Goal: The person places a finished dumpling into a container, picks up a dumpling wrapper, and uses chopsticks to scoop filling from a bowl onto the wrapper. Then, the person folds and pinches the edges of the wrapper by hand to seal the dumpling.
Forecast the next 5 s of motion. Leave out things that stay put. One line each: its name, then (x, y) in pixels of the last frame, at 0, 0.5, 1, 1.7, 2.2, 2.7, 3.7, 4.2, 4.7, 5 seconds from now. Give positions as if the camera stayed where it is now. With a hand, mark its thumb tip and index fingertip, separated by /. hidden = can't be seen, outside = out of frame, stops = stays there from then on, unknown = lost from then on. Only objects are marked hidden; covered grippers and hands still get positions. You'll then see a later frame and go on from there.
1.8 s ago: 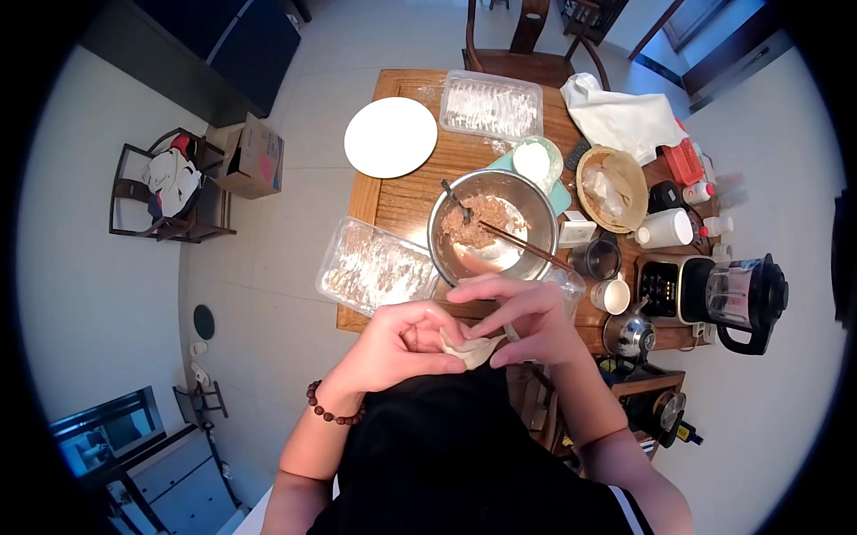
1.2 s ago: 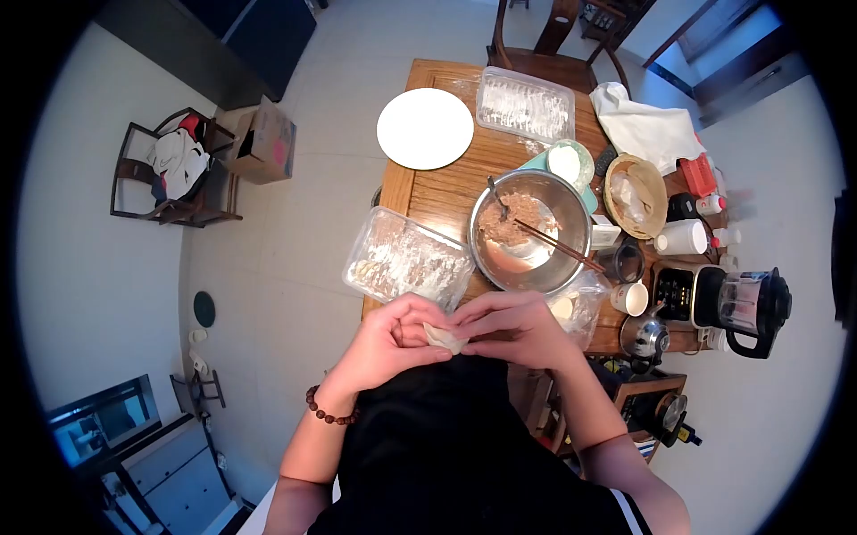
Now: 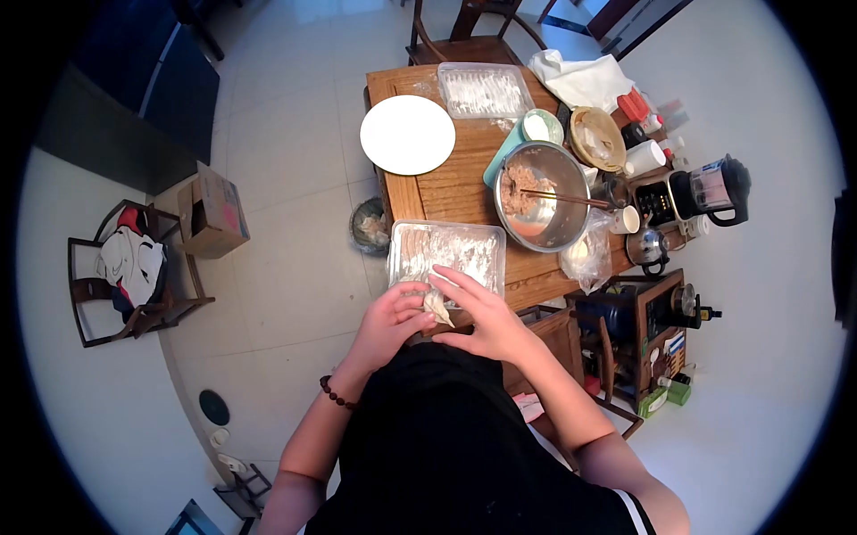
folded dumpling: (437, 306) (438, 307) (425, 287) (417, 285) (419, 288) (422, 287) stops
left hand: (430, 315)/(430, 289) (429, 314)/(426, 293) (402, 307)/(398, 299) (406, 305)/(397, 292) (412, 297)/(407, 275) (481, 286)/(474, 274) (601, 258)/(594, 252) stops
right hand: (440, 335)/(436, 277) (435, 316)/(426, 288) (424, 290)/(424, 279) (419, 290)/(418, 279) (422, 291)/(422, 278) (550, 277)/(552, 272) (587, 253)/(590, 243) stops

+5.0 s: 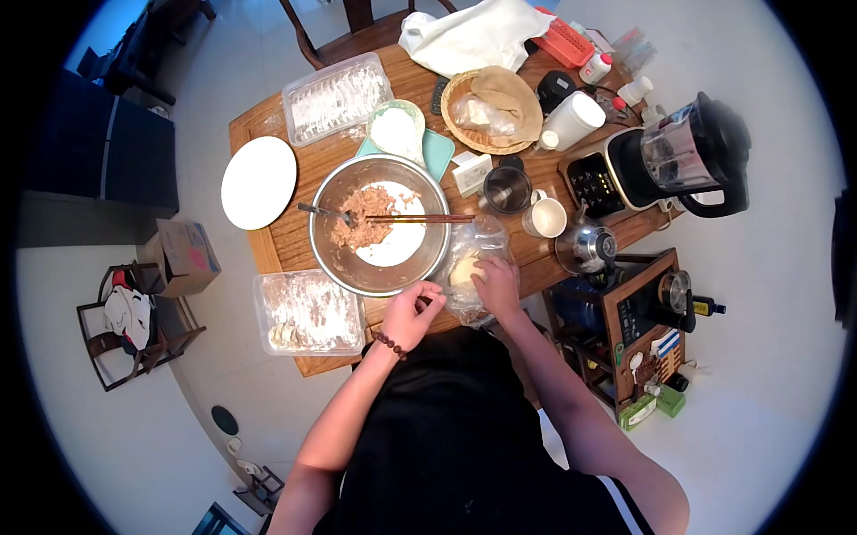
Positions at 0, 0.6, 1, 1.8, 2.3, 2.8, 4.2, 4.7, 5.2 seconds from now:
round dumpling wrapper: hidden (465, 274) (464, 273) (467, 272) (434, 287) (369, 293) (320, 288) (301, 280) (303, 276)
pair of dark wooden chopsticks: (419, 218) (419, 218) (419, 218) (419, 218) (419, 218) (419, 218) (419, 218) (418, 218) (413, 201)
left hand: (443, 300)/(438, 292) (450, 298)/(443, 290) (448, 298)/(443, 291) (446, 295)/(441, 282) (429, 291)/(430, 282) (349, 285)/(351, 276) (284, 265)/(346, 247) (270, 264)/(306, 245) (272, 261)/(303, 240)
right hand: (475, 277)/(477, 266) (476, 279)/(478, 268) (474, 275)/(477, 266) (483, 283)/(486, 279) (444, 278)/(442, 264) (368, 283)/(369, 275) (334, 281)/(332, 268) (412, 203)/(405, 211) (403, 180)/(401, 193)

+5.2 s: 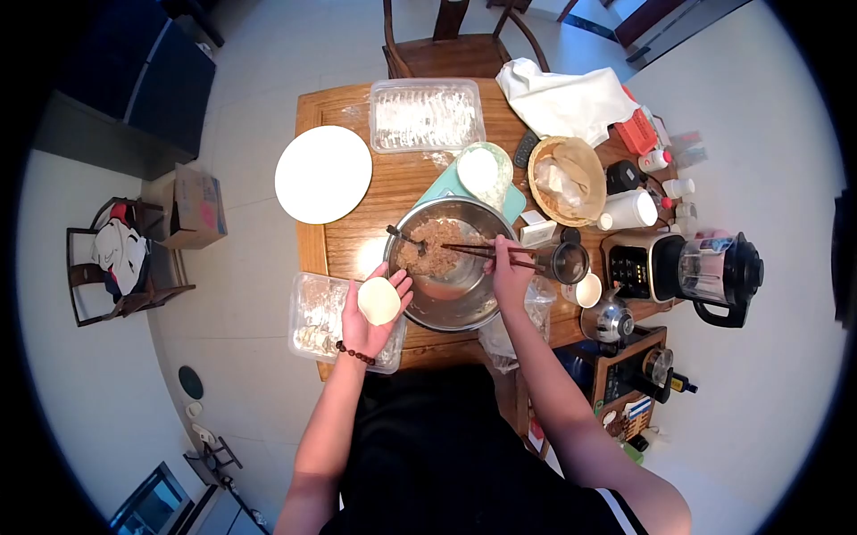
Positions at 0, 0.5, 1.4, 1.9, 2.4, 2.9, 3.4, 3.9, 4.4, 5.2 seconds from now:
round dumpling wrapper: (379, 301) (381, 297) (382, 293) (383, 293) (383, 293) (383, 292) (380, 294) (408, 287) (417, 307) (413, 330)
pair of dark wooden chopsticks: (493, 253) (496, 244) (491, 248) (493, 244) (487, 242) (488, 248) (502, 254) (501, 298) (518, 316) (523, 356)
left hand: (350, 278)/(385, 264) (349, 274)/(380, 259) (350, 269)/(387, 262) (350, 268)/(386, 261) (351, 268)/(387, 260) (351, 268)/(387, 260) (347, 274)/(387, 266) (359, 264)/(420, 250) (364, 281)/(430, 271) (360, 298)/(431, 290)
right hand: (501, 238)/(493, 247) (511, 232)/(500, 238) (496, 236)/(488, 244) (500, 234)/(494, 236) (485, 232)/(482, 233) (496, 238)/(487, 242) (515, 247)/(504, 247) (524, 287)/(509, 289) (539, 306)/(519, 311) (532, 362)/(520, 366)

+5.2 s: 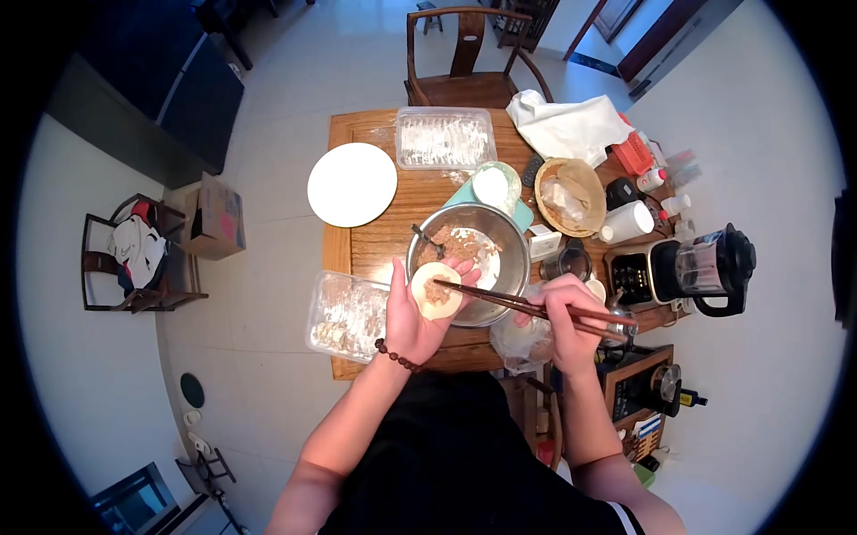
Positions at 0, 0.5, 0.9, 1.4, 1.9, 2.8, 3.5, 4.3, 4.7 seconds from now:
round dumpling wrapper: (437, 290) (430, 295) (413, 293) hidden hidden (416, 269) (415, 274) (411, 277) (409, 278)
pair of dark wooden chopsticks: (534, 308) (517, 338) (545, 279) (510, 261) (504, 263) (500, 288) (505, 293) (493, 331) (487, 338)
left hand: (393, 258)/(454, 257) (388, 260)/(449, 264) (378, 261)/(432, 265) unknown
right hand: (542, 296)/(532, 302) (521, 331)/(514, 331) (562, 270)/(548, 272) (519, 252)/(513, 253) (514, 250)/(506, 255) (529, 274)/(514, 278) (533, 279)/(516, 283) (499, 323)/(490, 322) (492, 335)/(482, 332)

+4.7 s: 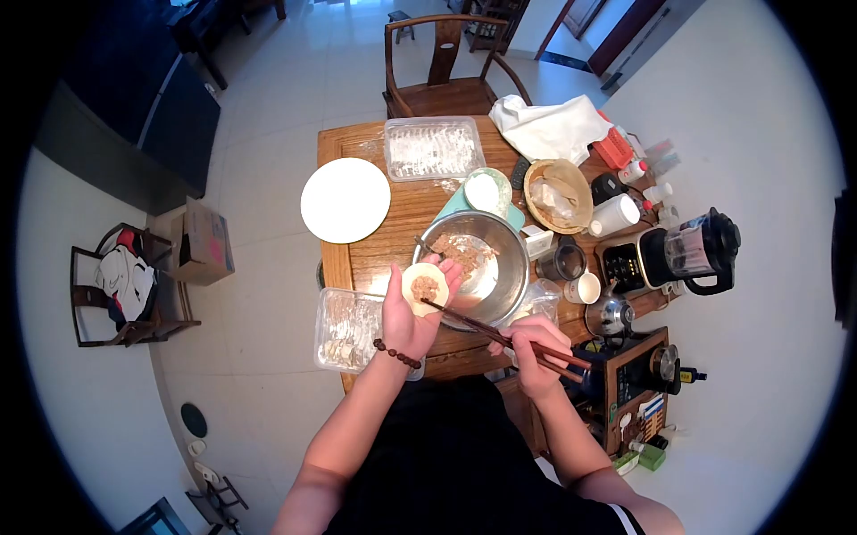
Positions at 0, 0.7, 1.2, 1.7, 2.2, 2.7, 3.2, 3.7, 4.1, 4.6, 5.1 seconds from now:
round dumpling wrapper: (424, 289) (439, 290) (442, 306) (449, 310) (453, 309) (429, 321) (377, 358) (379, 391) (394, 383) (400, 380) (388, 387)
pair of dark wooden chopsticks: (506, 338) (520, 333) (505, 260) (497, 255) (502, 258) stops
left hand: (393, 264)/(435, 257) (409, 267)/(446, 259) (410, 287)/(444, 276) (416, 293)/(449, 280) (422, 291)/(454, 281) (400, 297)/(436, 289) (354, 333)/(390, 322) (361, 360)/(409, 348) (376, 353)/(426, 339) (386, 351)/(428, 340) (374, 356)/(413, 349)
right hand: (516, 334)/(506, 332) (534, 323)/(526, 323) (513, 247)/(506, 253) (514, 240)/(516, 240) (531, 247)/(538, 242) (535, 285)/(550, 262) (438, 395)/(437, 386) (413, 416)/(398, 415) (422, 413)/(409, 412) (431, 398)/(420, 395) (410, 405)/(402, 399)

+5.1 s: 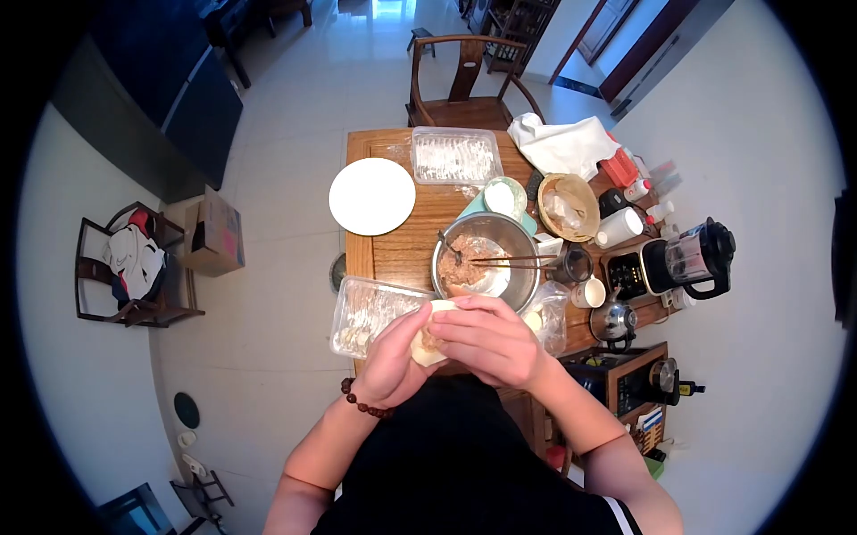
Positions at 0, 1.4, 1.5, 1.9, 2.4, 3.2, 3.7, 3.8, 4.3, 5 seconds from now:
round dumpling wrapper: (431, 334) (411, 327) (413, 328) (422, 334) (422, 340) (425, 323) (429, 326) (429, 328) (438, 325) (441, 328)
left hand: (420, 306)/(454, 303) (437, 348)/(435, 297) (440, 346)/(432, 291) (442, 351)/(419, 270) (447, 352)/(418, 265) (437, 340)/(433, 307) (423, 337)/(431, 306) (419, 336)/(431, 307) (418, 332)/(435, 303) (422, 334)/(437, 303)
right hand: (453, 350)/(447, 342) (430, 331)/(418, 314) (432, 331)/(421, 313) (432, 347)/(425, 271) (431, 339)/(423, 294) (442, 322)/(448, 298) (456, 364)/(458, 294) (457, 362)/(458, 299) (468, 349)/(470, 328) (463, 346)/(479, 300)

